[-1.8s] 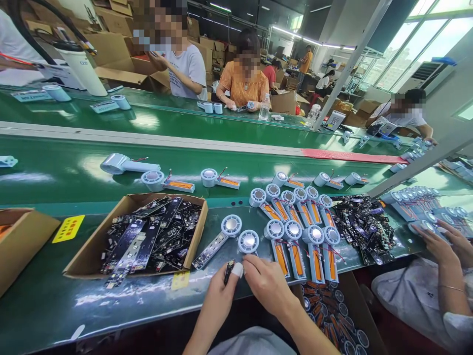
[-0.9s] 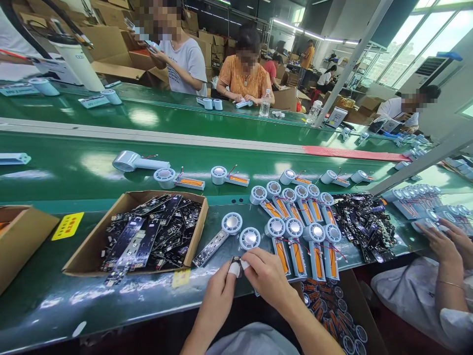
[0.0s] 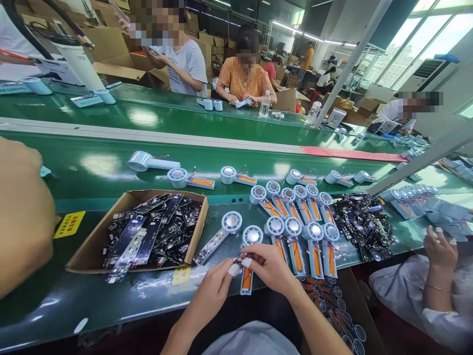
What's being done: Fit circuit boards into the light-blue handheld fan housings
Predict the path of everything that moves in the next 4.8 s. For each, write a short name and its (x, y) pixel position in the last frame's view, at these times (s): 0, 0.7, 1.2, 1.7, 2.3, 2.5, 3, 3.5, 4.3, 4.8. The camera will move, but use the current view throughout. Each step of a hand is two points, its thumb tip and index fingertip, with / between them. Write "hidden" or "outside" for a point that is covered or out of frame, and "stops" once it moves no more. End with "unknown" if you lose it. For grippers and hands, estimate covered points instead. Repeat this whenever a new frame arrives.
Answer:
black circuit board: (236, 262) (229, 265) (228, 263) (228, 265) (230, 272) (227, 269) (223, 272) (223, 272) (226, 267) (233, 269)
left hand: (234, 267)/(237, 278) (231, 267)/(236, 259) (238, 265)/(239, 262) (237, 262)/(232, 250) (233, 269)/(241, 256) (231, 266)/(240, 255) (231, 266)/(239, 256) (225, 272)/(236, 253) (229, 265)/(232, 252) (232, 272)/(239, 256)
right hand: (246, 257)/(239, 257) (247, 258)/(238, 253) (242, 263)/(235, 265) (248, 252)/(240, 254) (246, 254)/(241, 260) (246, 252)/(240, 254) (245, 256)/(238, 257) (260, 265)/(252, 268) (250, 252)/(239, 252) (248, 256)/(236, 258)

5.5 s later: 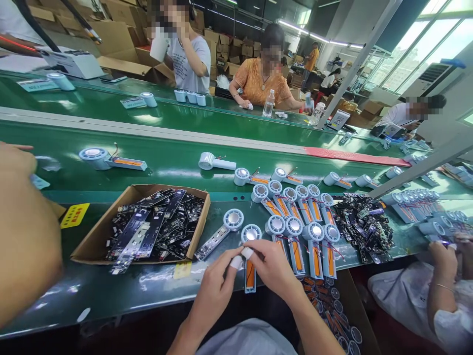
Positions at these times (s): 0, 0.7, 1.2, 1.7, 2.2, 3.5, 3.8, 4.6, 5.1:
light-blue handheld fan housing: (251, 255) (259, 263) (245, 257) (244, 253) (241, 257) (240, 253) (240, 255) (239, 244) (251, 242)
black circuit board: (232, 266) (268, 287) (267, 275) (255, 264) (249, 267) (249, 263) (250, 264) (244, 261) (253, 256)
left hand: (236, 262)/(244, 251) (257, 268)/(259, 264) (244, 257)/(245, 248) (242, 255)/(243, 246) (235, 255)/(242, 245) (238, 250)/(241, 240) (240, 249)/(243, 236) (239, 251)/(235, 239) (246, 254)/(250, 243)
right hand: (247, 250)/(239, 254) (252, 270)/(256, 268) (259, 257)/(258, 254) (260, 269)/(260, 274) (239, 272)/(254, 290) (255, 274)/(250, 252) (258, 276)/(252, 253) (252, 282)/(243, 247) (257, 273)/(265, 246)

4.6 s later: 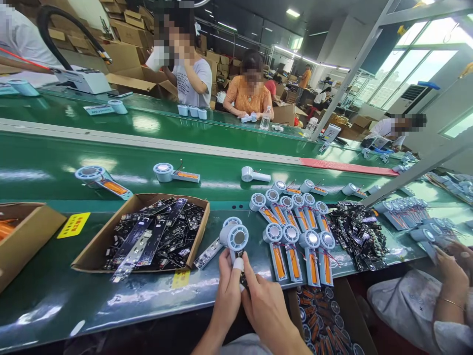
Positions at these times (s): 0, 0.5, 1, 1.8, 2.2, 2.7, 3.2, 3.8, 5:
light-blue handheld fan housing: (237, 252) (251, 250) (253, 244) (256, 243) (256, 240) (254, 240) (252, 244) (254, 248) hidden
black circuit board: (242, 270) (252, 264) (253, 256) (253, 256) (253, 256) (252, 258) (252, 258) (252, 258) hidden
light-blue fan housing with circuit board: (217, 244) (217, 244) (225, 243) (225, 247) (224, 248) (224, 250) (226, 248) (226, 246) hidden
left hand: (237, 259)/(233, 248) (244, 262)/(248, 252) (224, 266)/(224, 252) (224, 266)/(224, 249) (223, 266)/(227, 248) (225, 267)/(228, 247) (226, 267)/(229, 246) (226, 265)/(228, 248) (228, 263)/(230, 254)
right hand: (249, 291)/(241, 256) (255, 282)/(263, 253) (258, 270)/(258, 246) (256, 273)/(254, 249) (255, 273)/(251, 249) stops

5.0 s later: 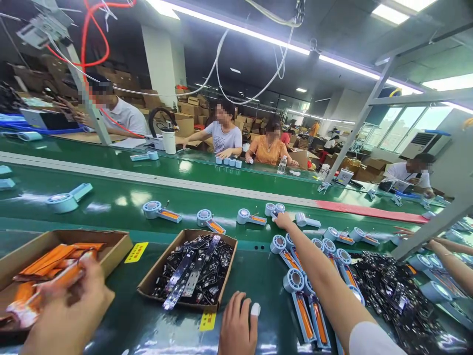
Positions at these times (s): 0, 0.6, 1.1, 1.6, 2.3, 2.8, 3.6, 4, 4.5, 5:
light-blue handheld fan housing: (210, 221) (210, 221) (230, 220) (266, 286) (274, 307) (263, 296) (260, 317) (258, 322) (258, 319) (257, 318)
light-blue handheld fan housing: (251, 218) (252, 216) (240, 216) (280, 274) (283, 289) (276, 286) stops
black circuit board: hidden hidden hidden hidden (216, 257) (229, 327) (232, 327) (234, 327) (242, 328) (241, 328)
left hand: (248, 311)/(250, 301) (248, 310)/(251, 300) (248, 309)/(252, 299) (210, 275)/(221, 262) (219, 267)/(208, 263) (244, 335)/(235, 323) (249, 321)/(244, 331) (243, 325)/(243, 336) (241, 334)/(246, 343) (239, 335)/(244, 347)

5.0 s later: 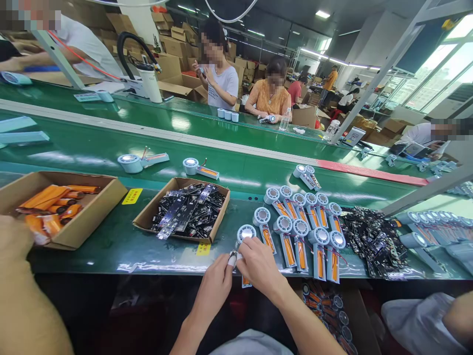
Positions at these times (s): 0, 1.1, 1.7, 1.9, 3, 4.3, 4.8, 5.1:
black circuit board: (233, 256) (228, 260) (229, 259) (228, 258) (226, 264) (229, 260) (225, 262) (226, 267)
left hand: (230, 261)/(235, 268) (226, 263)/(233, 253) (226, 266)/(232, 260) (228, 264)/(232, 256) (228, 264)/(233, 252) (224, 267)/(236, 251) (225, 264)/(229, 249) (227, 266)/(234, 255)
right hand: (241, 255)/(239, 260) (256, 248)/(251, 237) (240, 254)/(232, 257) (241, 255)/(232, 257) (237, 252)/(240, 256) (243, 254)/(238, 256) (244, 256)/(232, 254) (244, 256)/(238, 259)

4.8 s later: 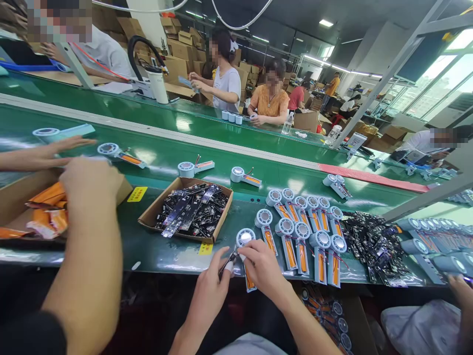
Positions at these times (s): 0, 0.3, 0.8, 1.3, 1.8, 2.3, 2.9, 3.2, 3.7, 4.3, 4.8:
light-blue handheld fan housing: (248, 256) (248, 253) (247, 254) (248, 256) (246, 256) (247, 256) (242, 258) (240, 255) (238, 250) (241, 253) (243, 253)
black circuit board: (228, 262) (228, 267) (229, 267) (222, 268) (221, 265) (224, 263) (256, 292) (257, 284) (257, 254) (248, 272) (252, 264)
left hand: (227, 264)/(232, 249) (230, 266)/(236, 255) (231, 267)/(237, 255) (230, 262)/(239, 255) (232, 262)/(239, 256) (232, 262)/(237, 254) (250, 261)/(251, 260) (248, 259)/(246, 251) (239, 255)/(241, 248) (238, 254)/(243, 247) (243, 259)/(244, 249)
right hand: (247, 256)/(235, 254) (246, 257)/(240, 259) (243, 256)/(238, 259) (244, 252)/(233, 251) (240, 255)/(234, 256) (244, 247)/(240, 258) (241, 266)/(237, 267) (249, 259)/(245, 258) (249, 259)/(250, 243) (237, 276)/(250, 292) (249, 261)/(250, 270)

